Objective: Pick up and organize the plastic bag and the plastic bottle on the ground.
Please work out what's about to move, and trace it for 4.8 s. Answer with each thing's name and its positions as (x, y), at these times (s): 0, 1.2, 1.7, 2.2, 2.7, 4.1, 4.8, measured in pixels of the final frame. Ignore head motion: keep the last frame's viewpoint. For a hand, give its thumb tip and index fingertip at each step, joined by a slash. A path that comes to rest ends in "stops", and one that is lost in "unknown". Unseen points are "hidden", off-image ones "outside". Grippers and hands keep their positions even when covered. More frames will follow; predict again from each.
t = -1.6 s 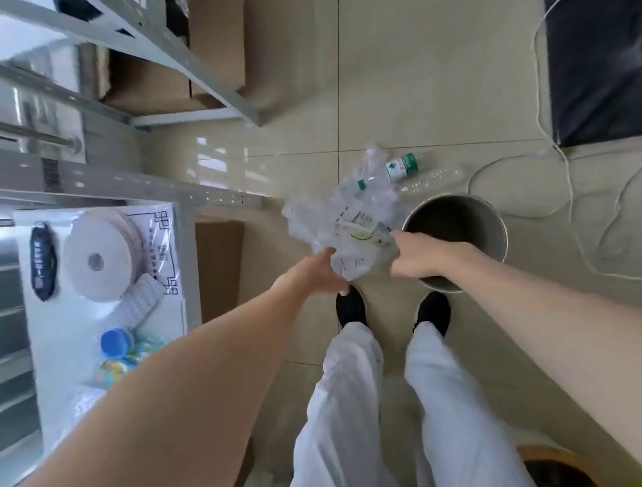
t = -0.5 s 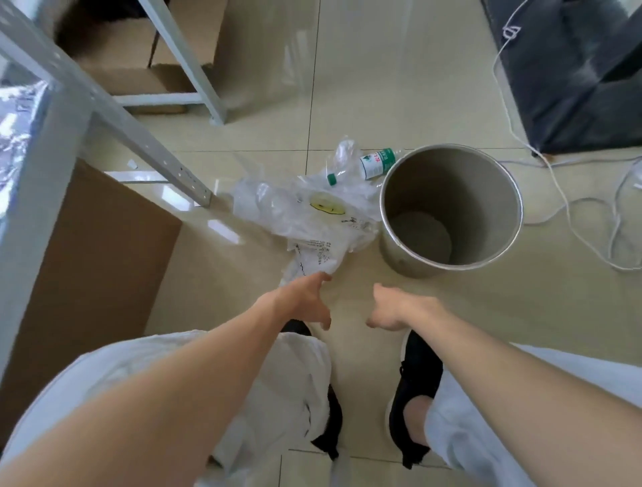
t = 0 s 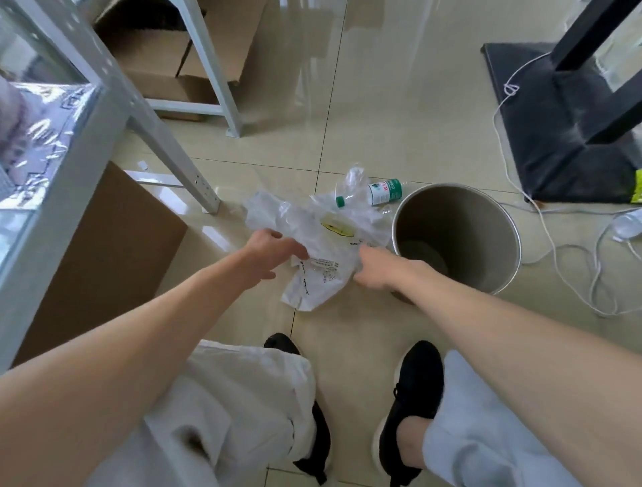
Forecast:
bunch of translucent plastic bags: (313, 241) (316, 222) (283, 244) (241, 215) (264, 224) (224, 239) (268, 243)
left hand: (310, 255)/(289, 241) (301, 192)/(296, 212) (244, 255)/(256, 246) (207, 200)/(224, 189) (202, 208)/(219, 196) (193, 203)/(194, 194) (250, 190)/(262, 199)
right hand: (360, 273)/(360, 258) (345, 184)/(344, 211) (314, 247)/(292, 253) (325, 212)/(329, 225) (312, 235)/(337, 225) (263, 284)/(259, 263) (280, 203)/(277, 197)

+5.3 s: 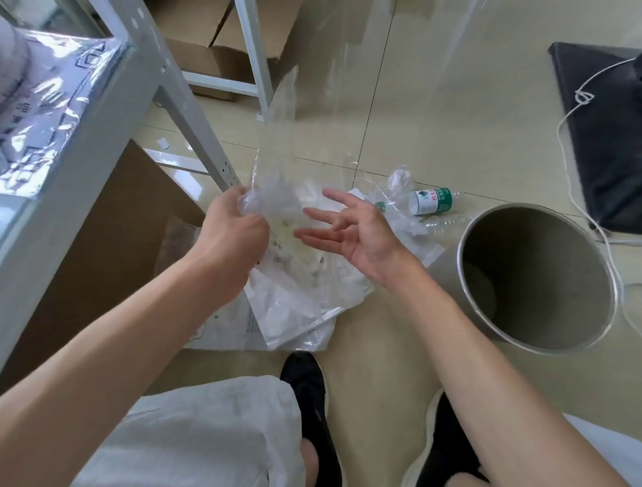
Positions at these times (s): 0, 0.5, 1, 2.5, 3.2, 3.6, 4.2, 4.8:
bunch of translucent plastic bags: (286, 241) (282, 243) (289, 268) (270, 264) (282, 240) (282, 244) (298, 206) (297, 202)
white bag with printed logo: (231, 321) (231, 321) (231, 321) (315, 301) (325, 238) (297, 276) (313, 226) (312, 233)
left hand: (256, 235)/(277, 203) (246, 237)/(266, 218) (253, 242)/(254, 233) (253, 265)/(264, 248) (278, 253)/(285, 237) (270, 271)/(288, 244) (299, 214)/(300, 192) (293, 237)/(298, 202)
right hand: (331, 229)/(326, 193) (345, 292)/(360, 290) (337, 236)/(357, 243) (327, 306)/(367, 310) (308, 292)/(310, 262) (313, 281)/(288, 287) (356, 239)/(366, 224) (378, 200)/(380, 219)

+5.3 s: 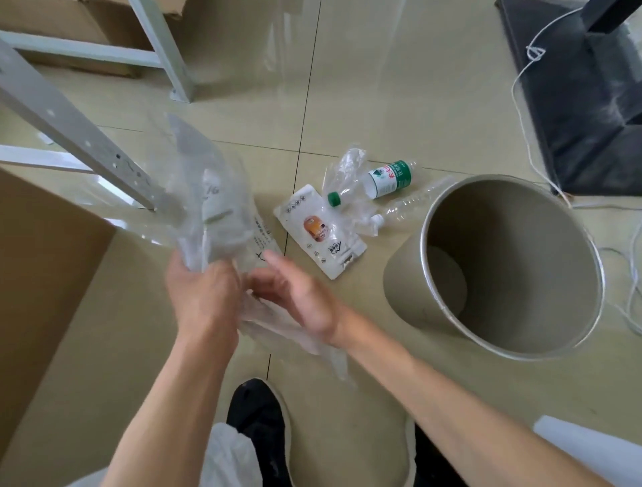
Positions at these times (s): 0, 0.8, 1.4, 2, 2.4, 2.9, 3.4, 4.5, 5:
bunch of translucent plastic bags: (216, 221) (228, 249) (228, 248) (237, 250) (256, 249) (241, 212) (249, 233) (239, 216) (260, 248)
green-label plastic bottle: (377, 183) (377, 183) (377, 183) (377, 183) (377, 183) (377, 183) (376, 191) (269, 254) (259, 271)
clear white-capped plastic bottle: (411, 204) (411, 204) (411, 204) (411, 204) (411, 204) (411, 204) (411, 204) (411, 204) (386, 209)
small white pouch with orange picture: (320, 231) (319, 229) (313, 184) (209, 236) (236, 227) (235, 192) (223, 215) hidden hidden
white bag with printed logo: (246, 236) (252, 250) (252, 247) (268, 264) (287, 268) (286, 266) (286, 264) (264, 196) (294, 247)
left hand: (232, 260)/(228, 233) (218, 274)/(205, 235) (218, 268)/(209, 227) (221, 238)/(218, 235) (247, 232)/(240, 223) (246, 192)/(252, 213) (248, 240)/(235, 218) (289, 230)/(266, 225) (273, 257)/(247, 256)
right hand: (262, 254)/(223, 297) (332, 266)/(325, 261) (294, 246)/(298, 254) (317, 243)/(291, 238) (337, 235)/(338, 227) (272, 291)/(250, 225) (340, 213)/(374, 189) (283, 249)/(253, 233) unknown

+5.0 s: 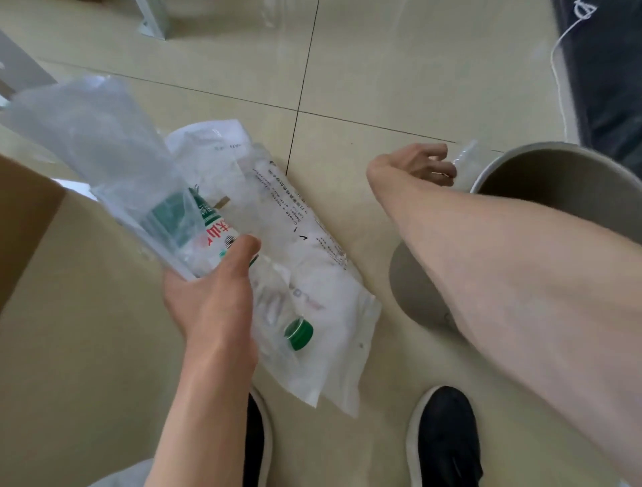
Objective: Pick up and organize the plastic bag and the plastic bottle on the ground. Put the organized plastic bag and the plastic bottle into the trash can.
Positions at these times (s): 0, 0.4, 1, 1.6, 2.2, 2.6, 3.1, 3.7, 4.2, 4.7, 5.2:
bunch of translucent plastic bags: (241, 226) (240, 238) (229, 201) hidden hidden outside (569, 231) (493, 252) (556, 287) (595, 313) (504, 309)
green-label plastic bottle: (233, 259) (219, 264) (277, 265) hidden hidden outside (590, 256) (482, 296) hidden hidden hidden
clear white-capped plastic bottle: (407, 181) (374, 184) (291, 192) hidden hidden outside hidden hidden hidden hidden hidden
white bag with printed logo: (286, 226) (283, 229) hidden hidden hidden outside outside (541, 249) hidden hidden hidden
left hand: (257, 238)/(223, 236) (243, 243)/(205, 248) (309, 232)/(309, 232) unknown

